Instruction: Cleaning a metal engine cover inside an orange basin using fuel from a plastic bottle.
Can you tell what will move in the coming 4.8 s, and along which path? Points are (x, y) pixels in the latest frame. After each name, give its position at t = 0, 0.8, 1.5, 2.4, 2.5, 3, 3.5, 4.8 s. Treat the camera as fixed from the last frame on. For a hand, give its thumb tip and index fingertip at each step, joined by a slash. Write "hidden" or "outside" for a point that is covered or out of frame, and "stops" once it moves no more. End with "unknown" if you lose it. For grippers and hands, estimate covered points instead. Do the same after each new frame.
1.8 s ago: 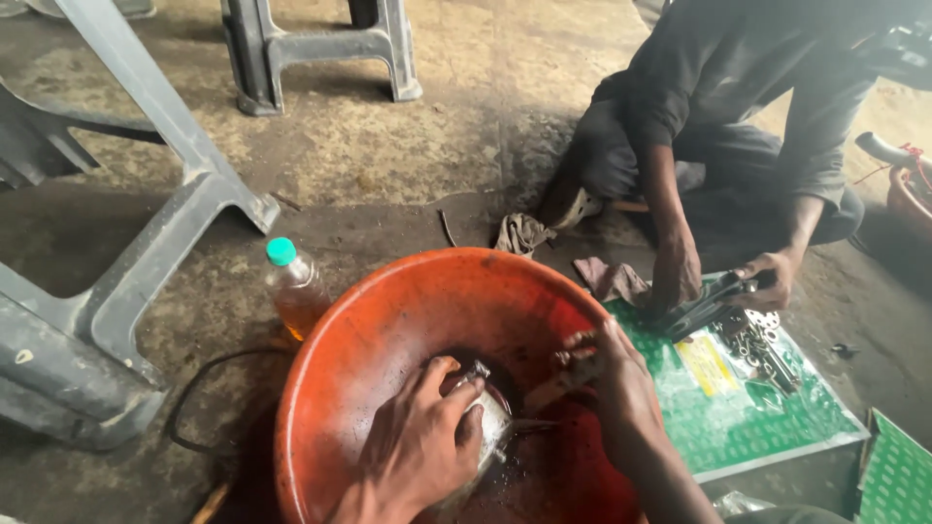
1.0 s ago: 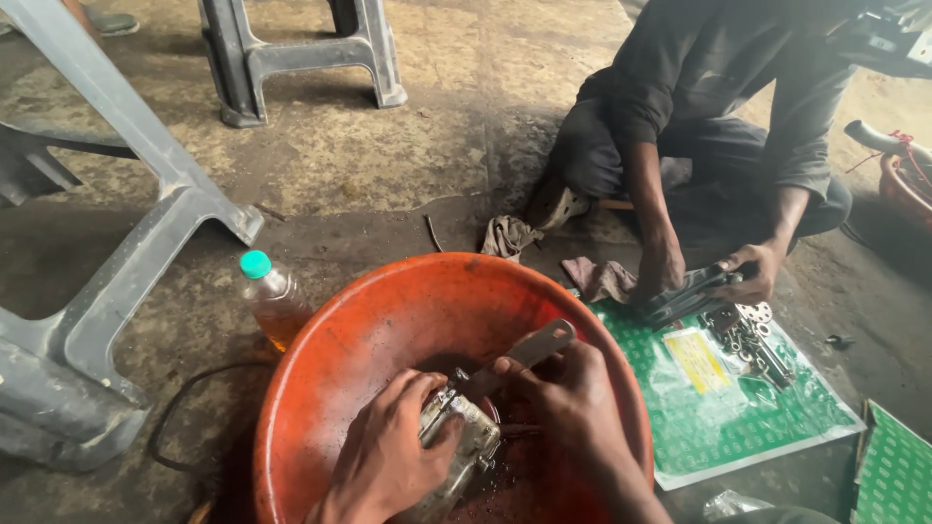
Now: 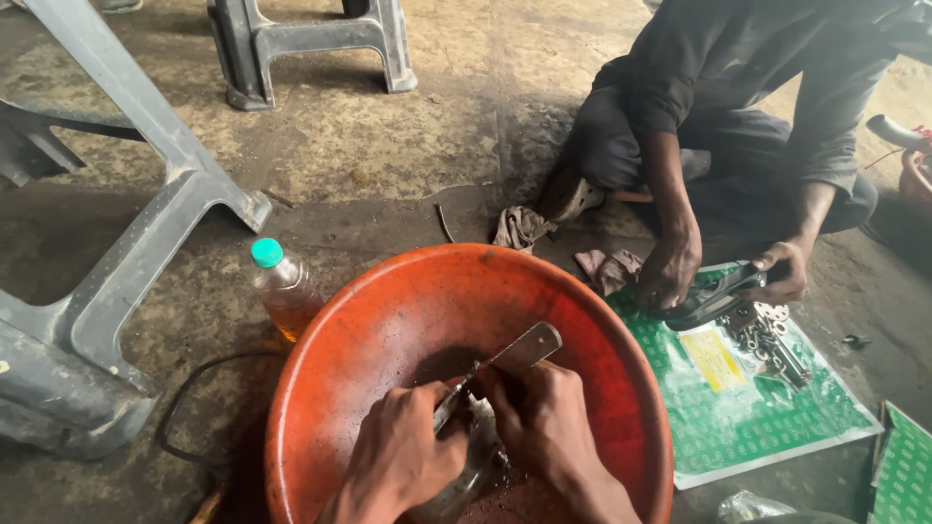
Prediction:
flat steel hacksaw blade: (511, 360) (493, 374) (521, 359) (527, 353) (520, 355) (523, 368) (519, 373) (522, 366)
left hand: (467, 420)/(463, 407) (452, 436)/(446, 437) (439, 443)/(429, 452) (440, 438)/(432, 440) (439, 444)/(425, 448) (436, 444)/(429, 449) (454, 440)/(454, 433) (445, 447)/(437, 445)

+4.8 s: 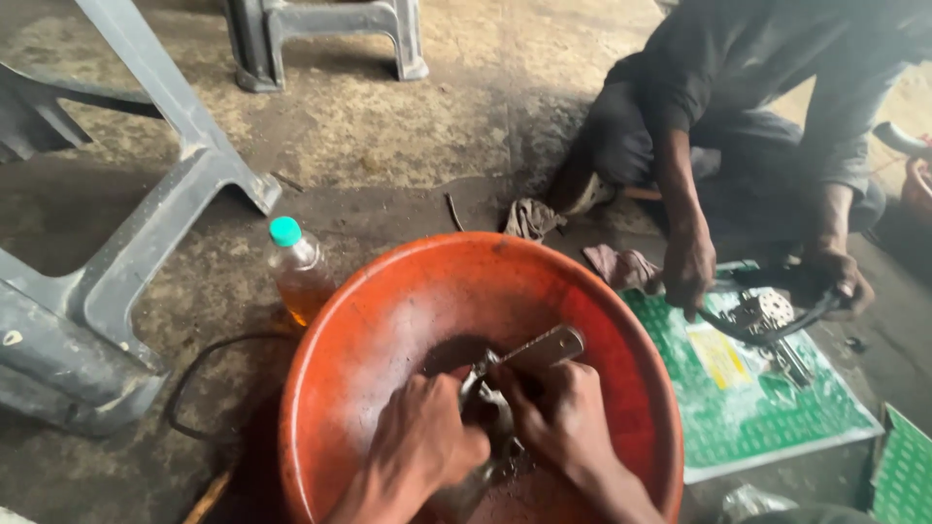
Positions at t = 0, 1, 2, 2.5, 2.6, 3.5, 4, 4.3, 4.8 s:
flat steel hacksaw blade: (534, 354) (544, 339) (548, 334) (541, 343) (539, 349) (550, 335) stops
left hand: (457, 432)/(448, 431) (471, 417)/(456, 423) (469, 417)/(454, 422) (461, 420)/(451, 424) (454, 425)/(442, 430) (469, 414)/(453, 424) (482, 398)/(466, 413) (486, 404)/(462, 413) (480, 398)/(453, 403)
right hand: (516, 363)/(508, 357) (515, 350)/(507, 355) (521, 370)/(503, 359) (520, 355)/(512, 357) (505, 372)/(501, 371) (520, 368)/(512, 363) (527, 365)/(513, 364) stops

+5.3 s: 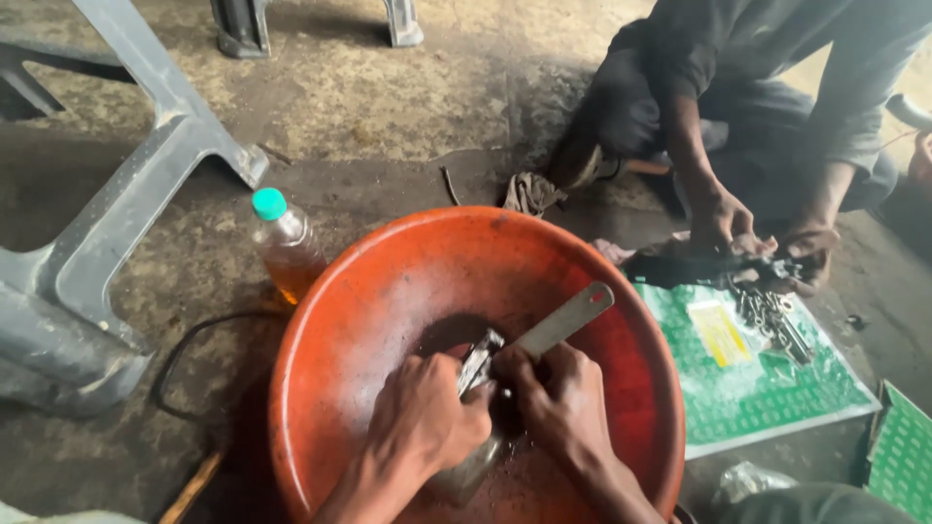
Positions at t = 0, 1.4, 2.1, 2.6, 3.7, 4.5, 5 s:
metal engine cover: (475, 422) (488, 422) (494, 420) (489, 422) (503, 411) (462, 379) (483, 416)
flat steel hacksaw blade: (558, 325) (566, 324) (521, 321) (550, 314) (609, 271) (605, 275) (569, 385)
left hand: (485, 389)/(459, 408) (477, 402)/(457, 422) (486, 402)/(471, 393) (487, 398)/(475, 400) (502, 423)/(477, 412) (379, 332)/(402, 347) (426, 355)/(434, 410)
right hand: (509, 368)/(507, 375) (518, 360)/(513, 350) (509, 352)/(512, 349) (519, 365)/(508, 353) (575, 292)/(568, 308) (576, 297)/(576, 315) (526, 401)/(521, 384)

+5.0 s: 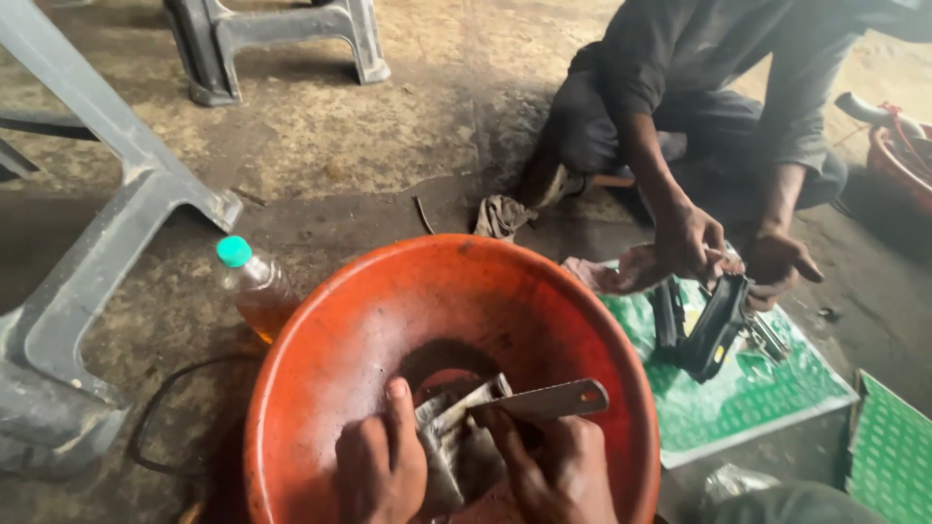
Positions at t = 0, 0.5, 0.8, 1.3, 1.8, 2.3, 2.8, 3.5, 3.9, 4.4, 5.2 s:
metal engine cover: (459, 441) (459, 438) (458, 440) (464, 438) (450, 450) (456, 422) (434, 477) (451, 456) (446, 420) (448, 450) (461, 441)
flat steel hacksaw blade: (539, 405) (533, 420) (548, 412) (505, 472) (539, 431) (534, 413) (504, 476) (539, 417) (525, 407) (558, 423) (565, 427)
left hand: (397, 383)/(411, 438) (390, 387)/(417, 435) (401, 395)/(409, 432) (397, 400)/(412, 439) (382, 398)/(410, 424) (386, 369)/(408, 407) (399, 400)/(399, 399) (378, 407)/(432, 408) (382, 375)/(403, 397) (383, 403)/(395, 427) (394, 396)/(410, 428)
right hand: (497, 424)/(492, 407) (486, 456)/(479, 446) (509, 424)/(502, 419) (490, 470)/(475, 467) (487, 472)/(478, 463) (469, 488)/(468, 477) (469, 495)/(478, 498) (476, 465)/(473, 442) (470, 439)/(475, 433) (521, 436)/(521, 439) (530, 454)/(520, 452)

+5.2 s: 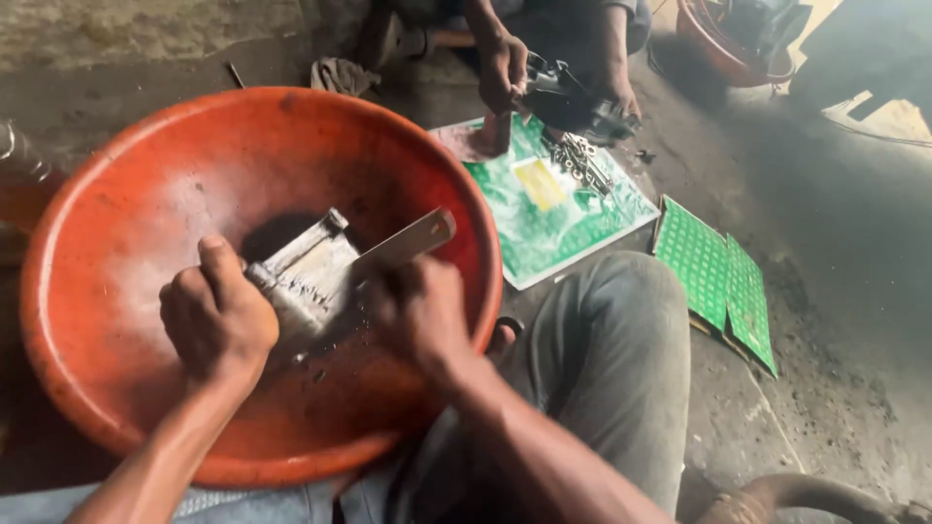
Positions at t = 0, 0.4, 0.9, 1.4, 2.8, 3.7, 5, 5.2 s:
metal engine cover: (306, 281) (286, 269) (292, 279) (293, 274) (278, 275) (307, 286) (274, 300) (280, 304)
flat steel hacksaw blade: (402, 245) (350, 270) (371, 229) (358, 229) (326, 248) (391, 204) (391, 227) (391, 228)
left hand: (213, 236)/(251, 280) (197, 225)/(228, 281) (206, 230)/(240, 270) (209, 231)/(242, 279) (192, 231)/(237, 290) (220, 235)/(255, 292) (185, 250)/(205, 293) (200, 254)/(218, 298)
right hand: (371, 273)/(362, 274) (322, 298)/(324, 301) (340, 263)/(327, 266) (324, 273)/(319, 262) (287, 279)/(293, 284) (356, 236)/(367, 242) (338, 246)/(333, 251) (344, 244)/(344, 256)

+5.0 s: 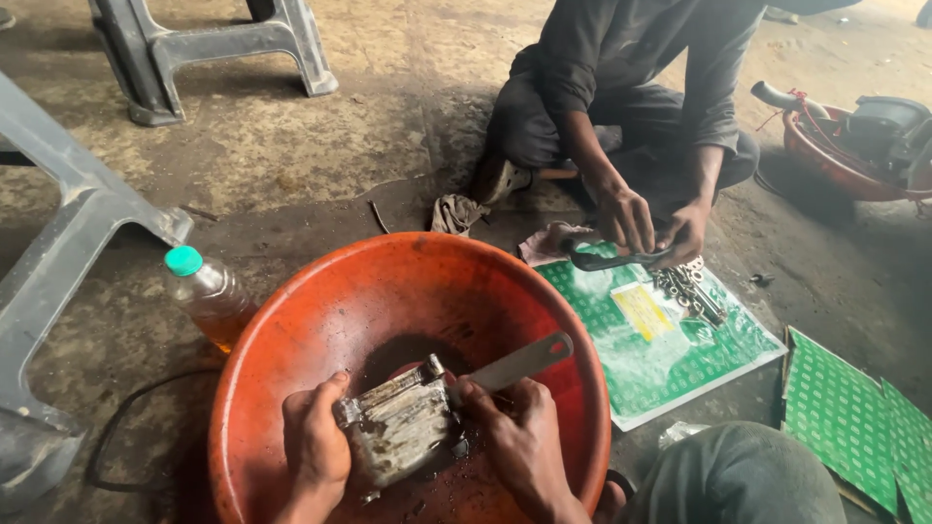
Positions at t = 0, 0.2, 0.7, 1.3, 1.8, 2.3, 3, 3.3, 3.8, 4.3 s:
flat steel hacksaw blade: (514, 367) (512, 364) (510, 363) (514, 373) (512, 369) (510, 380) (508, 364) (456, 429) (482, 398) (477, 392)
right hand: (467, 385)/(459, 386) (470, 380)/(467, 388) (460, 380)/(463, 398) (466, 385)/(470, 399) (465, 386)/(465, 396) (461, 401)/(465, 400) (465, 394)/(471, 407) (425, 460)/(418, 442) (432, 429)/(428, 435) (427, 425)/(437, 436)

